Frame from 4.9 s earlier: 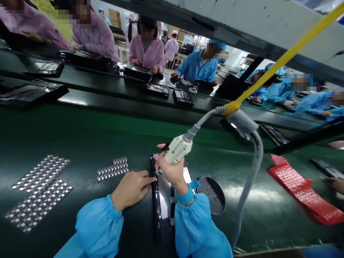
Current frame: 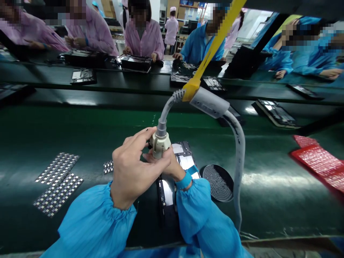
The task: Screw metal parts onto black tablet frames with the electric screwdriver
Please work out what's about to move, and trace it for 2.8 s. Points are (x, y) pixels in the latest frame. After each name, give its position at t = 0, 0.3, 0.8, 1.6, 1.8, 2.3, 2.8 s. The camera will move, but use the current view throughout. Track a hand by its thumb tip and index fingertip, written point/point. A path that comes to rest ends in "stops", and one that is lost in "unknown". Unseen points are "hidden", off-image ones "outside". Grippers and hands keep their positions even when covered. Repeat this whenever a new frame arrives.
white corded electric screwdriver: (160, 144) (160, 144) (162, 144) (165, 145) (169, 143) (171, 147) (171, 147)
left hand: (165, 149)/(160, 128) (165, 149)/(160, 129) (168, 148)/(162, 129) (136, 148)/(134, 142) (134, 151)/(131, 145) stops
right hand: (146, 156)/(149, 151) (146, 156)/(148, 149) (146, 156)/(149, 150) (144, 153)/(148, 149) (147, 152)/(149, 141) (147, 156)/(150, 146) (148, 157)/(150, 147)

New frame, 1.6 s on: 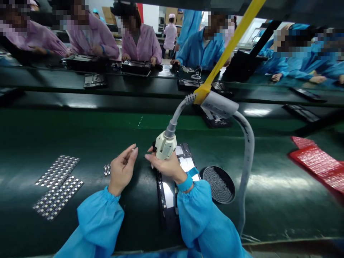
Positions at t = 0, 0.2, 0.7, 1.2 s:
white corded electric screwdriver: (165, 146) (169, 144) (171, 148) (171, 149)
right hand: (145, 155)/(148, 151) (147, 153)/(150, 142) (148, 157)/(150, 148) (148, 158)/(150, 149)

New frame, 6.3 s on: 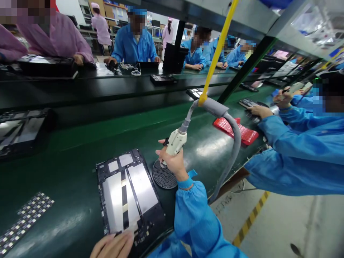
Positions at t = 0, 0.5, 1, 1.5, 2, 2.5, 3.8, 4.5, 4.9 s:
white corded electric screwdriver: (175, 143) (173, 144) (176, 143) (125, 149) (102, 155) (97, 158) (172, 138) (168, 140) (169, 134)
right hand: (157, 150)/(159, 142) (156, 150)/(158, 143) (155, 148)/(159, 139) (88, 170)/(95, 149) (69, 178)/(74, 160) (65, 180)/(73, 163) (152, 145)/(158, 136) (148, 147)/(152, 141) (136, 146)/(142, 135)

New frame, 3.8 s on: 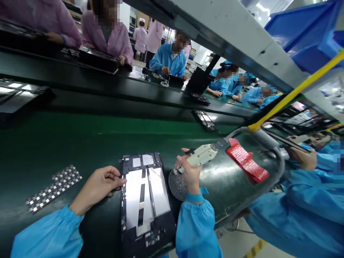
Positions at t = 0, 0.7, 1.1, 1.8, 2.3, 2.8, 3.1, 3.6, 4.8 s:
white corded electric screwdriver: (200, 156) (193, 156) (207, 153) (145, 147) (141, 148) (139, 151) (138, 153) (142, 151) (176, 149)
left hand: (129, 181)/(119, 176) (128, 182)/(117, 180) (128, 174)/(122, 178) (129, 180)/(128, 170) (123, 169)/(124, 173) (122, 169)/(124, 173) (121, 169)/(124, 173) (122, 169)/(125, 173) (126, 170)/(126, 174)
right hand: (179, 156)/(185, 150) (174, 157)/(177, 152) (173, 153)/(178, 145) (116, 155)/(124, 142) (115, 156)/(123, 143) (112, 159)/(120, 148) (112, 161)/(118, 149) (114, 160)/(123, 153) (150, 153)/(159, 140)

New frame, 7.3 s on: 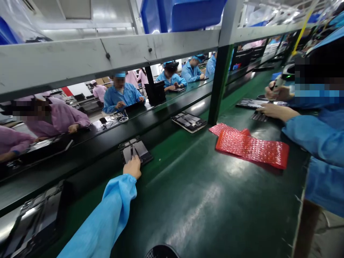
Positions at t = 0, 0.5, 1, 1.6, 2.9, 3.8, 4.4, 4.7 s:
white corded electric screwdriver: hidden outside (114, 250) outside (145, 235) (143, 231) outside outside
black tablet frame: (135, 152) (101, 204) outside outside outside outside stops
left hand: (135, 168)/(138, 157) (79, 242)/(92, 217) outside outside outside outside outside outside

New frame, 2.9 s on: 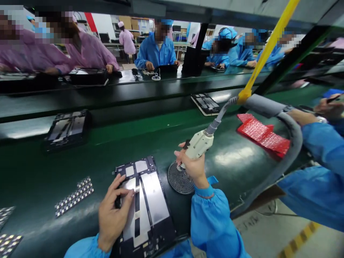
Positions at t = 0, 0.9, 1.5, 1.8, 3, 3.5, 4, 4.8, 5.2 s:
white corded electric screwdriver: (197, 146) (191, 147) (170, 155) (147, 160) (122, 168) (119, 173) (119, 173) (121, 173) (154, 160)
left hand: (130, 191)/(128, 192) (113, 193)/(110, 190) (123, 192)/(123, 196) (123, 187)/(123, 190) (121, 186)/(119, 186) unknown
right hand: (175, 150)/(179, 144) (172, 152)/(175, 146) (140, 169)/(146, 152) (113, 178)/(123, 161) (97, 182)/(103, 169) (94, 188)/(100, 180) (95, 188)/(97, 180) (95, 188)/(101, 174) (113, 177)/(124, 155)

